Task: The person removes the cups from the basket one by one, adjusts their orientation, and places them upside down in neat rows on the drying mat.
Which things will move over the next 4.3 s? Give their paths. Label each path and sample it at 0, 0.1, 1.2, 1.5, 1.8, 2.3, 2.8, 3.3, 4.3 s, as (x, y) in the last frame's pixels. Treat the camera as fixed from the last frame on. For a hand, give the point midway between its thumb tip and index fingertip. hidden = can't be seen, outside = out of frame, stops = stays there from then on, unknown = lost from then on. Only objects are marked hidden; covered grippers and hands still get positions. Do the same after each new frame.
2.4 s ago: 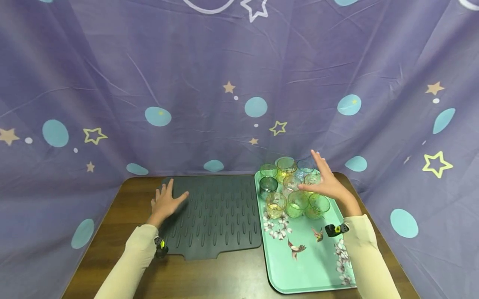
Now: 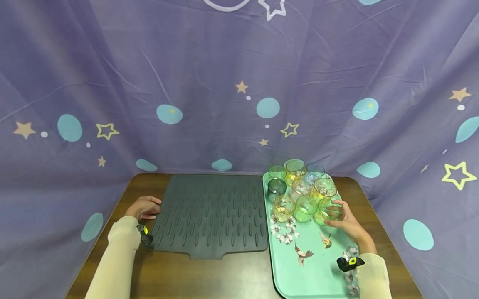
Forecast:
small green glass: (327, 211) (327, 211) (309, 154) (275, 147) (255, 159) (249, 175) (247, 181) stops
right hand: (324, 212) (324, 212) (304, 151) (269, 146) (248, 162) (242, 176) (240, 179) (239, 183) (236, 182)

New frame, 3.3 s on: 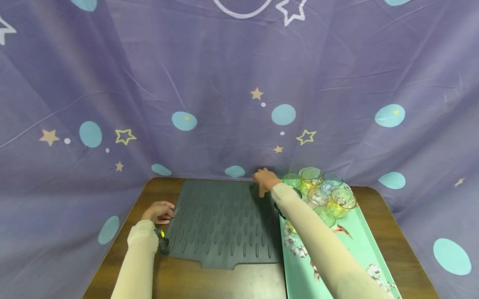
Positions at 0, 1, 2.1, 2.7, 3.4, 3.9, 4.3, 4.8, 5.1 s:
amber glass: (341, 201) (341, 201) (341, 201) (341, 201) (341, 203) (342, 203) (345, 203) (350, 195) (347, 186)
right hand: (252, 190) (250, 189) (344, 164) (346, 188) (338, 200) (337, 202) (341, 200) (348, 192) unknown

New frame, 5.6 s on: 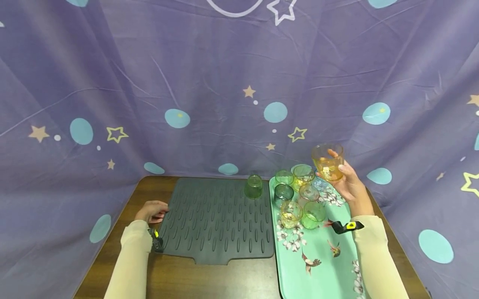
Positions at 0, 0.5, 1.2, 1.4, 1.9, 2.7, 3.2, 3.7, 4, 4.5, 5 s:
amber glass: (329, 162) (266, 154) (230, 179) (229, 185) (233, 188) (234, 188) (238, 187) stops
right hand: (326, 158) (261, 153) (222, 179) (223, 184) (225, 188) (225, 187) (228, 181) (267, 162) (305, 168) (318, 197) (312, 210)

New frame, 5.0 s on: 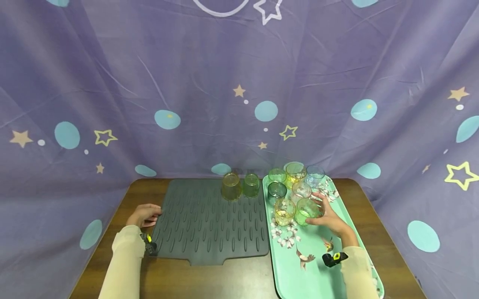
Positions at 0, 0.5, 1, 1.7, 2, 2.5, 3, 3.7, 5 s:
light green glass: (307, 212) (307, 212) (307, 212) (320, 204) (320, 186) (279, 160) (231, 155) (206, 177) (209, 188)
right hand: (305, 207) (303, 213) (303, 213) (315, 201) (315, 184) (278, 157) (225, 152) (199, 178) (200, 187)

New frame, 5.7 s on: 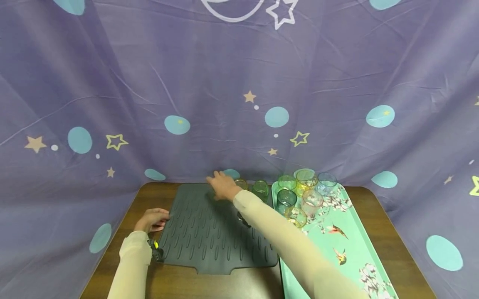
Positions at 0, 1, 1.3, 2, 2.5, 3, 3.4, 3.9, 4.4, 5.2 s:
pink glass: (312, 202) (312, 202) (312, 202) (312, 202) (314, 202) (314, 202) (314, 202) (326, 190) (326, 171) (253, 184)
right hand: (204, 189) (309, 164) (319, 182) (314, 197) (309, 200) (308, 200) (309, 201) (323, 187) (322, 164) (247, 185)

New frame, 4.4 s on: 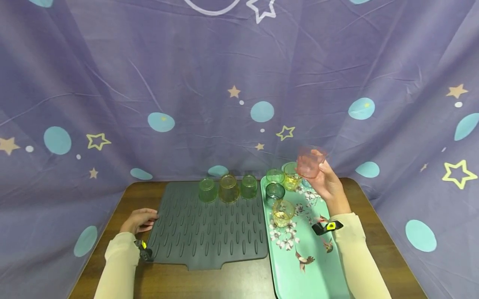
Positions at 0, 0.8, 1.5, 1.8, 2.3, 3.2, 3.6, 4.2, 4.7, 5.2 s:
pink glass: (310, 164) (240, 179) (229, 197) (215, 199) (205, 202) (202, 208) (202, 209) (204, 208) stops
right hand: (306, 158) (234, 181) (223, 199) (208, 200) (197, 204) (192, 210) (192, 210) (189, 210) (228, 182) (291, 182)

